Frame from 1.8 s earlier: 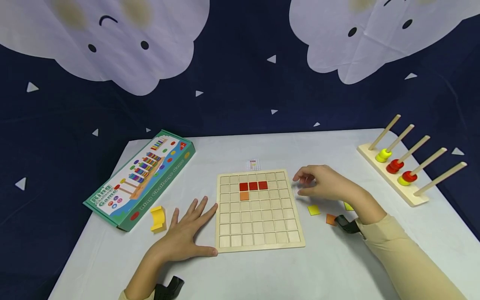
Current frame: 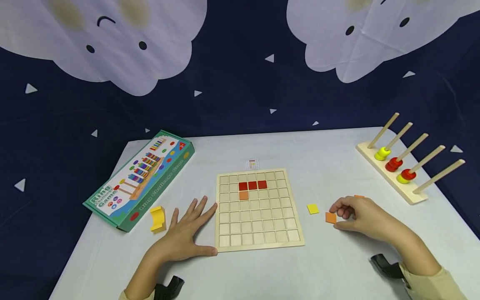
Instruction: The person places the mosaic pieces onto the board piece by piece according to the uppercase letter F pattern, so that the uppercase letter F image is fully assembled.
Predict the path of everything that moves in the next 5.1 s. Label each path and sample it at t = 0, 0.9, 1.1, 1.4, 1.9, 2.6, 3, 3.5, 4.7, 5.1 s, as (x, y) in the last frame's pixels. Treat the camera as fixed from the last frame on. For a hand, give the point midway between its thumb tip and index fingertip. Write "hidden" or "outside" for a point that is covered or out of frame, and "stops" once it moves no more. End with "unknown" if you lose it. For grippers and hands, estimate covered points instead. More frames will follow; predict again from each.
orange square mosaic tile: (331, 217) (331, 217) (330, 216) (326, 211) (308, 201) (278, 194) (265, 196) (253, 202) (245, 205) (244, 205)
right hand: (333, 222) (334, 221) (333, 221) (329, 215) (312, 204) (282, 197) (270, 198) (258, 204) (249, 206) (248, 207)

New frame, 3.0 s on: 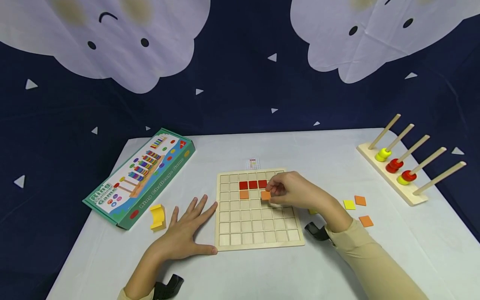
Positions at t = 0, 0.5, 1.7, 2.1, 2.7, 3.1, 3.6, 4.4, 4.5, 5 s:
orange square mosaic tile: (265, 196) (254, 201) (245, 204) stops
right hand: (271, 198) (258, 204) (250, 206) (248, 207) (260, 204) (288, 200) (321, 202) (358, 205) (360, 204) (364, 203)

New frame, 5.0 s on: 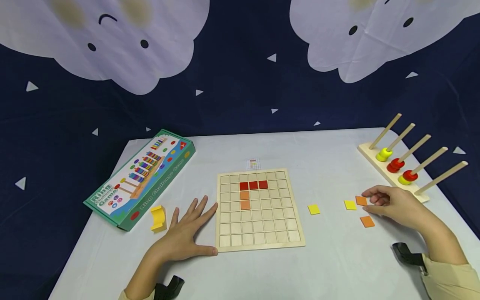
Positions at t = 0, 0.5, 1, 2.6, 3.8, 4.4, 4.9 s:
orange square mosaic tile: (361, 201) (360, 200) (357, 199) (309, 194) (266, 208) (251, 214) (248, 215)
right hand: (365, 203) (365, 203) (361, 201) (312, 199) (271, 211) (255, 216) (251, 217)

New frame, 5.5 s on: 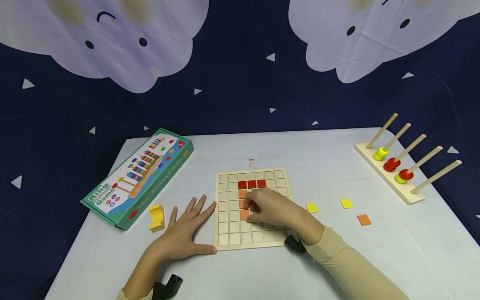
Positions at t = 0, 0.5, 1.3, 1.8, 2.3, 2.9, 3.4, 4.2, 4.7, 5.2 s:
orange square mosaic tile: (365, 220) (365, 220) (365, 220) (365, 220) (365, 220) (365, 221) (365, 222) (354, 216) (329, 211) (309, 211)
right hand: (248, 217) (255, 215) (320, 207) (358, 219) (369, 223) (369, 224) (368, 224) (357, 219) (333, 215) (315, 215)

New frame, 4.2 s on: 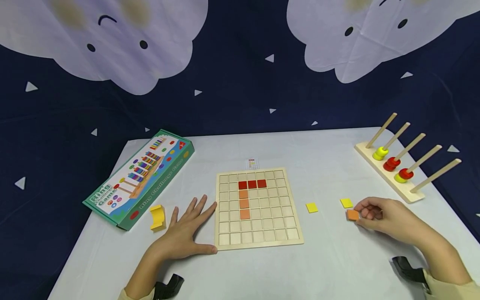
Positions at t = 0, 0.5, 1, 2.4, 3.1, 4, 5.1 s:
orange square mosaic tile: (353, 215) (328, 210) (309, 210) (255, 216) (247, 221) stops
right hand: (357, 219) (333, 214) (315, 214) (261, 219) (253, 223) (249, 226) (280, 207)

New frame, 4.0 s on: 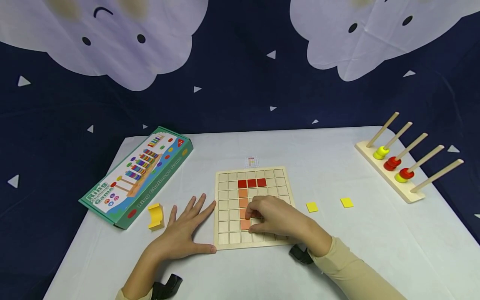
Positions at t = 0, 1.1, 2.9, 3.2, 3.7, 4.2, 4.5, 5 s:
right hand: (249, 226) (280, 206) (316, 206) stops

